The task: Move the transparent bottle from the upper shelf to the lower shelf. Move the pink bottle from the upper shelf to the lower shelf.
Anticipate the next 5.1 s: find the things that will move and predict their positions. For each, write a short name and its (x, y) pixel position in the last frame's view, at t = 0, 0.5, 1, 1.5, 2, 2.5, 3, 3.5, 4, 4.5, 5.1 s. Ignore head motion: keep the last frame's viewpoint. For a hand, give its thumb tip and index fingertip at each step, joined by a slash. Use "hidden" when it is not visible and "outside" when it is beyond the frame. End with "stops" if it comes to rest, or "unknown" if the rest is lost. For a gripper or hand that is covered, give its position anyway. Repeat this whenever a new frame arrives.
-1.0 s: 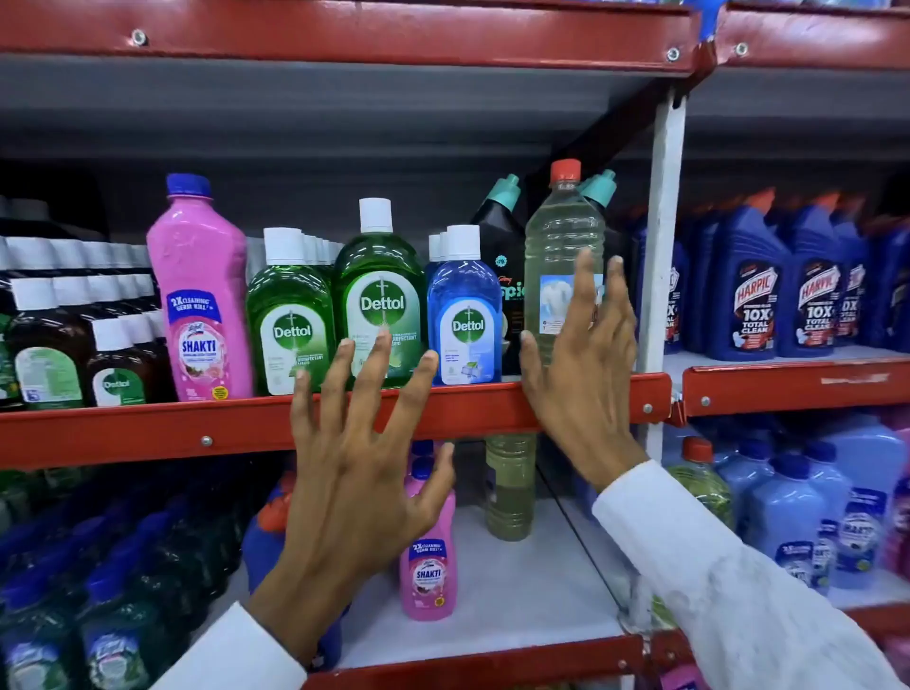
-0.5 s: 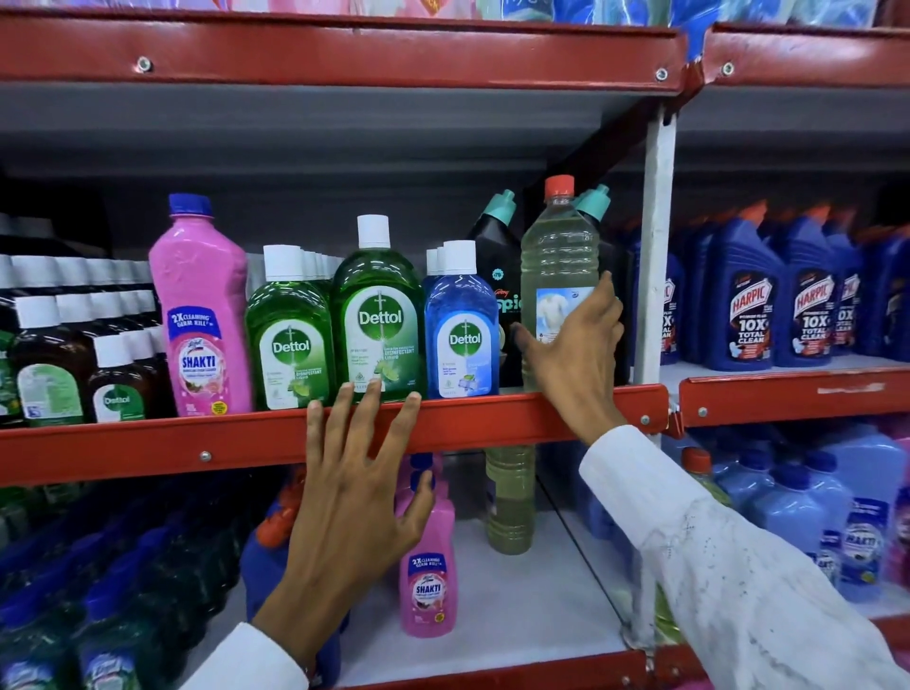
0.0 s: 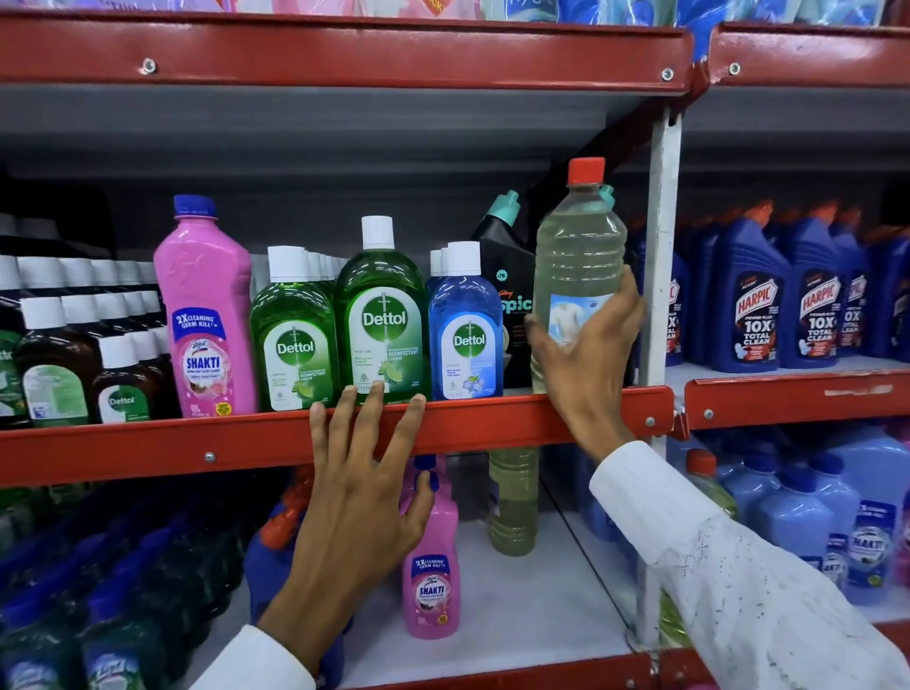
transparent bottle of pale liquid with red cap: (579, 282) (658, 309) (568, 525) (527, 514) (519, 512) stops
transparent bottle of yellow liquid with red cap: (708, 501) (708, 501) (708, 501) (708, 501) (708, 501) (712, 539) (775, 537) (592, 540) (555, 549) (543, 570) (543, 570)
left hand: (421, 474)/(409, 402) (427, 465)/(410, 394) (423, 467)/(409, 395) (416, 470)/(411, 393) (469, 476)/(424, 398) (481, 478)/(440, 399) (484, 478)/(443, 400) (470, 484)/(443, 400) (465, 489)/(442, 400) (351, 460)/(323, 406) (238, 312)/(153, 270)
right hand: (531, 320)/(622, 270) (578, 372)/(670, 305) (519, 563)/(582, 509) (494, 533)/(538, 495) (575, 561)/(600, 519) (660, 591)/(708, 553) (679, 565)/(752, 530) (541, 585)/(584, 527) (516, 596)/(566, 542) (493, 490)/(529, 414) (511, 470)/(516, 389)

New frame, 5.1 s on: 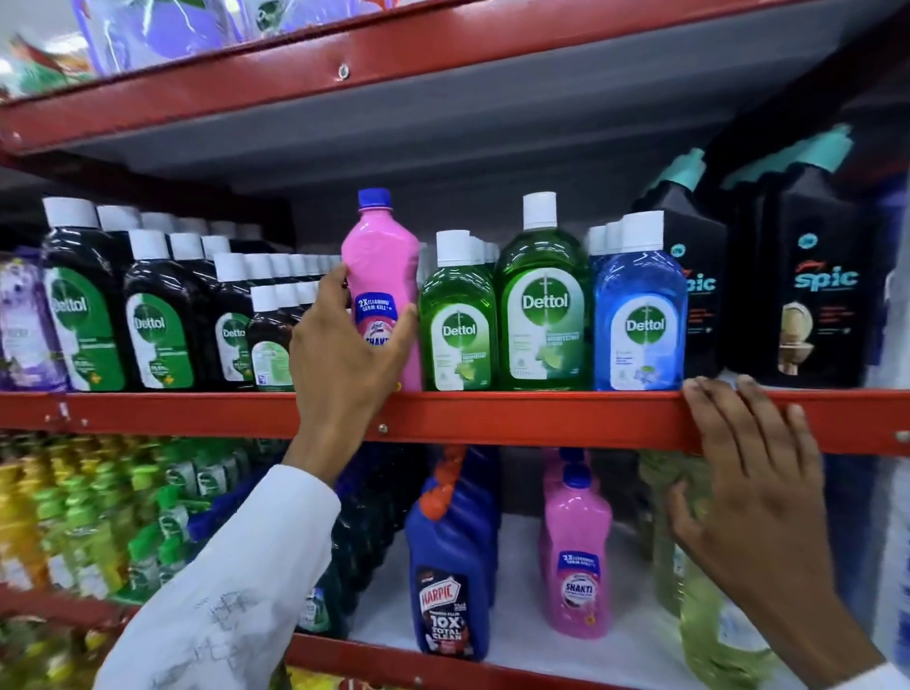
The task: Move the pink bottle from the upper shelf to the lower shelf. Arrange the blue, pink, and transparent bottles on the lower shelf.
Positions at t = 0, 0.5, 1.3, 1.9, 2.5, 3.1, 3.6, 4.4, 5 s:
transparent bottle of yellow liquid with red cap: (722, 605) (722, 605) (722, 605) (722, 605) (722, 605) (722, 605) (722, 605) (722, 605) (731, 579)
pink Shakti bottle with blue cap: (381, 292) (373, 288) (602, 552) (583, 577) (583, 576) (583, 576) (583, 576) (586, 582) (576, 582)
left hand: (411, 297)/(342, 260) (410, 256)/(341, 243) (676, 570)/(565, 512) (630, 582)/(555, 562) (424, 594)/(425, 602) (435, 630)/(427, 601) (425, 607)/(404, 613) (580, 653)/(561, 620) (758, 672)/(698, 591)
right hand: (689, 476)/(700, 384) (748, 473)/(700, 383) (743, 469)/(695, 382) (741, 467)/(696, 380) (556, 607)/(534, 566) (471, 639)/(479, 601) (539, 685)/(525, 669) (619, 657)/(611, 619) outside/(762, 605)

